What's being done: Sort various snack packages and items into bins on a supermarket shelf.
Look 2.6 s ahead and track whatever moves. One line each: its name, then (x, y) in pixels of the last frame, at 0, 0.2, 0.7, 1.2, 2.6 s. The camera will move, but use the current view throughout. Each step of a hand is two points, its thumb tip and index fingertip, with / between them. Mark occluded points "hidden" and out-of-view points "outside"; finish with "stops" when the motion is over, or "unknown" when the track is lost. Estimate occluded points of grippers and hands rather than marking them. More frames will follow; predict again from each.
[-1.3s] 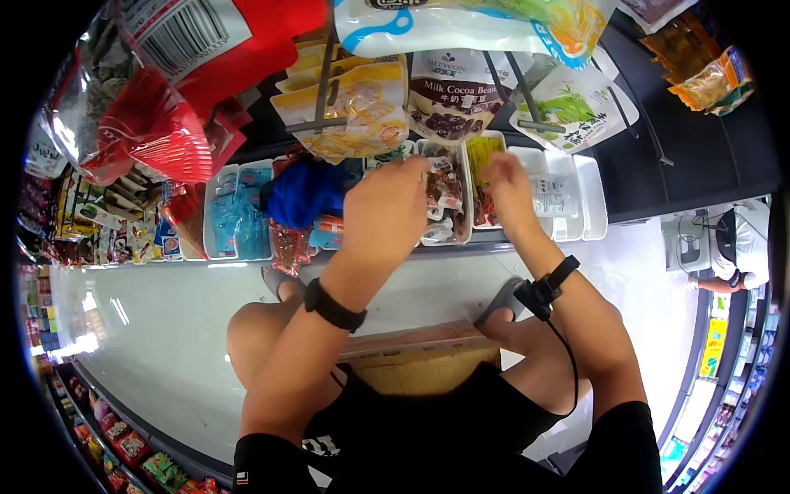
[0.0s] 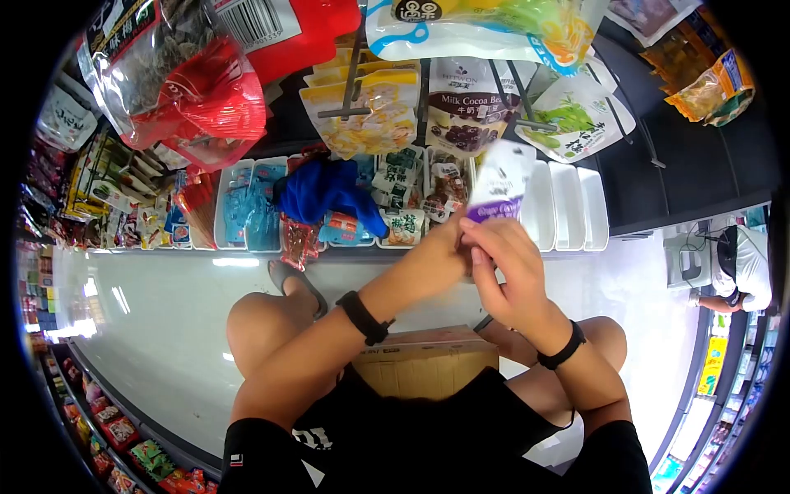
white and purple Grape Cocoa Beans pouch: (499, 204) (486, 183) (490, 180) (486, 149) (474, 108)
left hand: (478, 258)/(479, 213) (489, 219)/(486, 187) (493, 202)/(493, 181) (476, 169)/(470, 150) (266, 464)/(280, 477)
right hand: (482, 248)/(465, 221) (534, 194)/(557, 148) (523, 170)/(541, 126) (512, 137)/(529, 103) (352, 211)/(348, 187)

